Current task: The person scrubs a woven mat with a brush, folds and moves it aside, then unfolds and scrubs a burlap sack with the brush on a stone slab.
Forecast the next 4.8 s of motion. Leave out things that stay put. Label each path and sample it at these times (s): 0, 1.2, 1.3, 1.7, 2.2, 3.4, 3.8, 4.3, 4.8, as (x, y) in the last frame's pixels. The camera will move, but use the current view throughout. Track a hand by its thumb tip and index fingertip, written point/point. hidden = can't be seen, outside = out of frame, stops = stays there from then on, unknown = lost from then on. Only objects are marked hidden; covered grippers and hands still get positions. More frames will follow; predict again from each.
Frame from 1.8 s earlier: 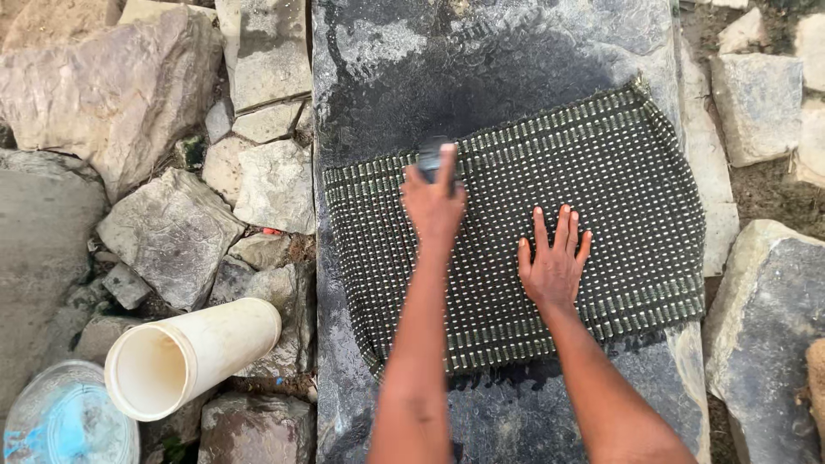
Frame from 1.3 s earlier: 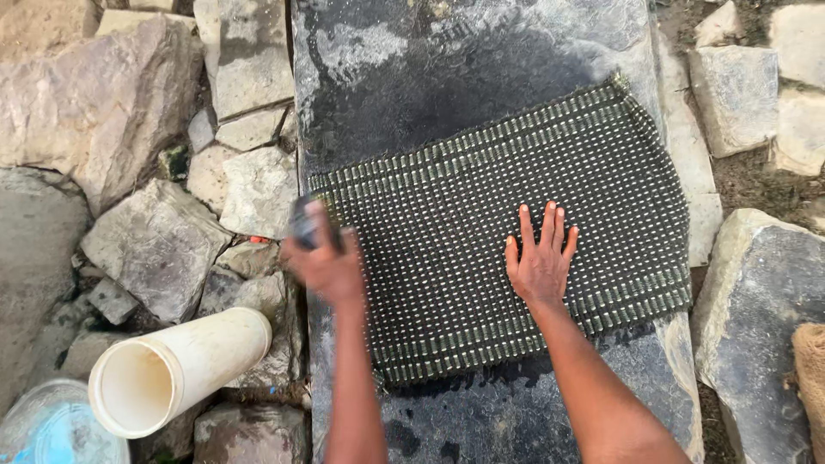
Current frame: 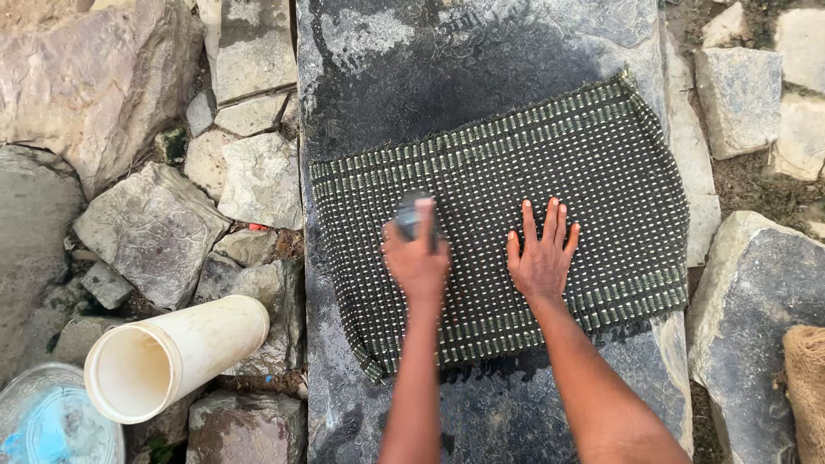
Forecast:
dark green woven mat: (503, 228) (503, 228) (503, 228) (503, 228) (503, 228) (481, 238) (498, 225) (503, 233) (502, 238)
scrub brush with yellow bristles: (416, 219) (419, 276) (404, 279) (311, 289) (313, 305) stops
left hand: (439, 242)/(423, 204) (400, 275)/(408, 256) (389, 274)/(382, 260) (340, 290)/(305, 280) (363, 293)/(340, 275) (457, 256)/(433, 229) (533, 243)/(499, 203) (484, 240)/(470, 218) (472, 256)/(425, 211)
right hand: (513, 235)/(526, 203) (517, 231)/(530, 199) (517, 231)/(531, 199) (520, 227)/(533, 196) (639, 212)/(663, 192) (480, 289)/(470, 268) (560, 252)/(534, 251) (576, 250)/(582, 228) (538, 231)/(553, 221)

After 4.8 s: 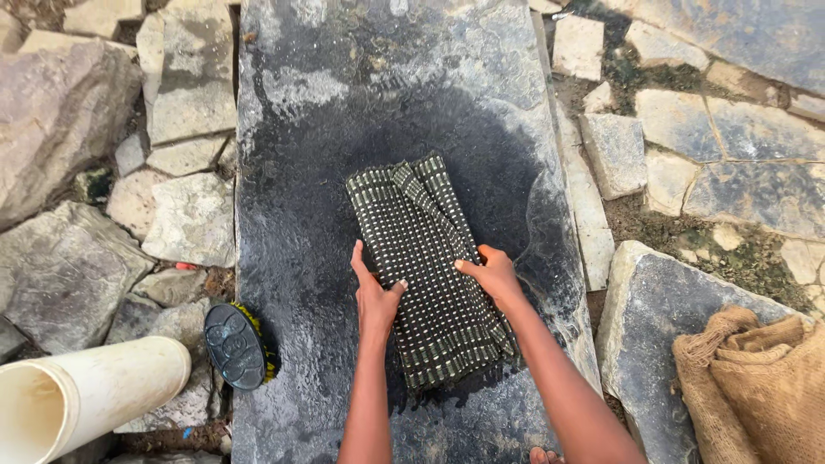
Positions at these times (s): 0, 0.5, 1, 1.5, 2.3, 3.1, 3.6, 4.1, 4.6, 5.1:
dark green woven mat: (429, 271) (488, 299) (666, 339) outside outside outside outside (777, 340) (768, 385) (750, 388)
brown burlap sack: (771, 387) (771, 387) (771, 387) (771, 387) (721, 377) (747, 351) outside outside (570, 209) (459, 211)
left hand: (404, 287)/(359, 248) (461, 308)/(438, 250) (607, 313)/(616, 276) (774, 320)/(823, 291) (695, 321)/(677, 292) (758, 341)/(728, 332) outside (693, 173)/(644, 125) (481, 163)/(449, 134) (366, 220)/(342, 199)
right hand: (459, 265)/(471, 258) (541, 291)/(542, 274) (700, 345)/(681, 326) (781, 356)/outside outside outside outside (793, 394)/(773, 381) (761, 372)/(763, 367) (712, 359)/(726, 359)

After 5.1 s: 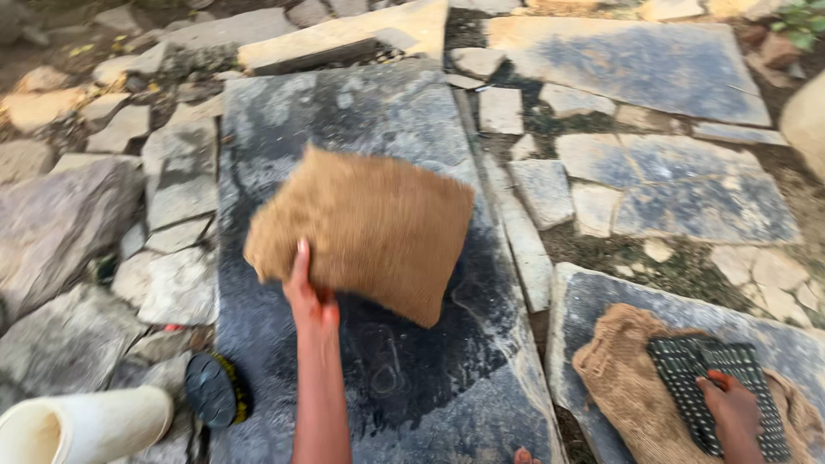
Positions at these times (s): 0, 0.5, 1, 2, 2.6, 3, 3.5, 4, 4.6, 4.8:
dark green woven mat: (713, 391) (696, 359) stops
brown burlap sack: (363, 232) (333, 269) (333, 269) (309, 312) (307, 346) (309, 339) (314, 328) (344, 327) (413, 324) (415, 324)
left hand: (306, 249)/(297, 238) (342, 328)/(327, 320) (333, 334)/(325, 327) (259, 354)/(297, 337) (263, 407)/(230, 403) (325, 352)/(306, 334) (399, 387)/(400, 359) (343, 349)/(341, 336) (336, 312)/(313, 312) (343, 317)/(319, 318)
right hand: (690, 370)/(709, 370) (602, 311)/(601, 301) (460, 252)/(485, 235) (404, 412)/(351, 407) (385, 351)/(375, 334) (405, 328)/(400, 315) (337, 318)/(361, 285) (486, 284)/(484, 272) (545, 300)/(585, 291) (541, 307)/(573, 285)

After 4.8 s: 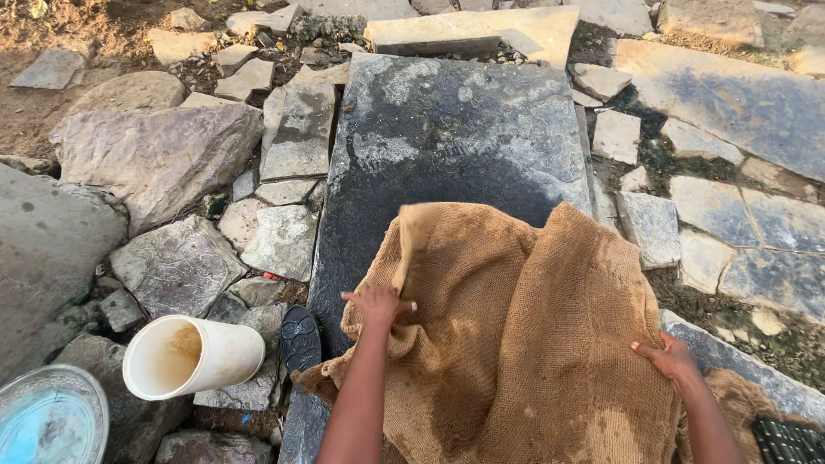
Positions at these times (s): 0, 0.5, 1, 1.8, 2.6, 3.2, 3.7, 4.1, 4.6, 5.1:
scrub brush with yellow bristles: (300, 339) (300, 339) (300, 339) (300, 339) (300, 339) (300, 339) (300, 339) (300, 339) (302, 332) (405, 346)
brown burlap sack: (509, 338) (527, 337) (502, 249) (471, 257) (469, 254) (457, 251) (449, 256) (457, 269) (448, 271) (448, 271)
left hand: (413, 306)/(387, 300) (419, 263)/(404, 269) (303, 233)/(294, 236) (422, 389)/(398, 367) (337, 219)/(330, 225) (369, 315)/(364, 317) (443, 424)/(436, 410) (466, 452)/(462, 449) (332, 353)/(295, 324) (374, 333)/(404, 331)
right hand: (623, 342)/(658, 326) (637, 341)/(647, 334) (700, 153)/(742, 120) (533, 340)/(517, 331) (577, 313)/(575, 320) (589, 315)/(601, 325) (586, 308)/(605, 305) (607, 330)/(643, 322) (511, 355)/(503, 324) (467, 297)/(457, 298)

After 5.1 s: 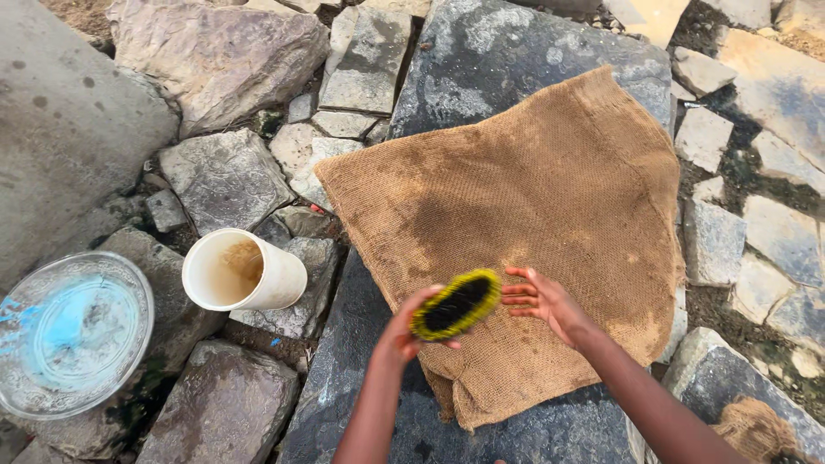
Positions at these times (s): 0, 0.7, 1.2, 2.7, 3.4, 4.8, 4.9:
scrub brush with yellow bristles: (456, 305) (547, 282) (513, 299) (511, 291) (436, 330) (398, 275) (436, 254)
left hand: (433, 286)/(457, 292) (432, 345)/(387, 331) (404, 352)/(365, 317) (416, 311)/(401, 283) (416, 308)/(400, 281) (410, 311)/(385, 286) (403, 303)/(382, 279)
right hand: (527, 271)/(508, 270) (545, 308)/(548, 281) (506, 321)/(507, 274) (518, 294)/(520, 295) (439, 348)/(466, 317) (403, 297)/(395, 252) (441, 281)/(441, 241)

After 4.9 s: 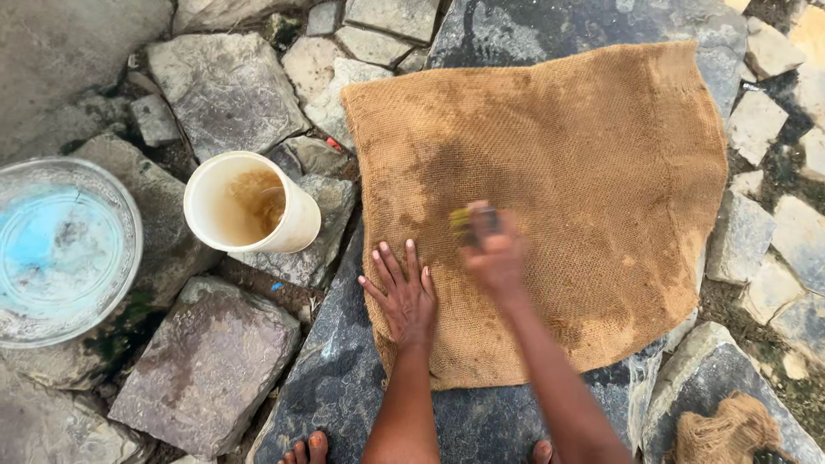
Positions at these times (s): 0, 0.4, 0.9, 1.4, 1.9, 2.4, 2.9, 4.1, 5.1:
scrub brush with yellow bristles: (476, 226) (488, 224) (596, 213) (598, 221) (626, 303) (625, 298) (445, 263) (422, 214) (559, 193)
brown burlap sack: (535, 213) (535, 213) (535, 213) (539, 227) (543, 268) (539, 260) stops
left hand: (426, 270)/(406, 241) (424, 270)/(405, 240) (426, 270)/(407, 241) (392, 303)/(405, 259) (437, 382)/(443, 353) (439, 275)/(421, 242) (420, 273)/(405, 243) stops
right hand: (470, 253)/(479, 211) (471, 240)/(500, 217) (573, 228)/(604, 194) (576, 238)/(607, 204) (601, 315)/(633, 281) (604, 310)/(635, 278) (439, 288)/(438, 247) (425, 216)/(422, 200) (547, 218)/(563, 179)

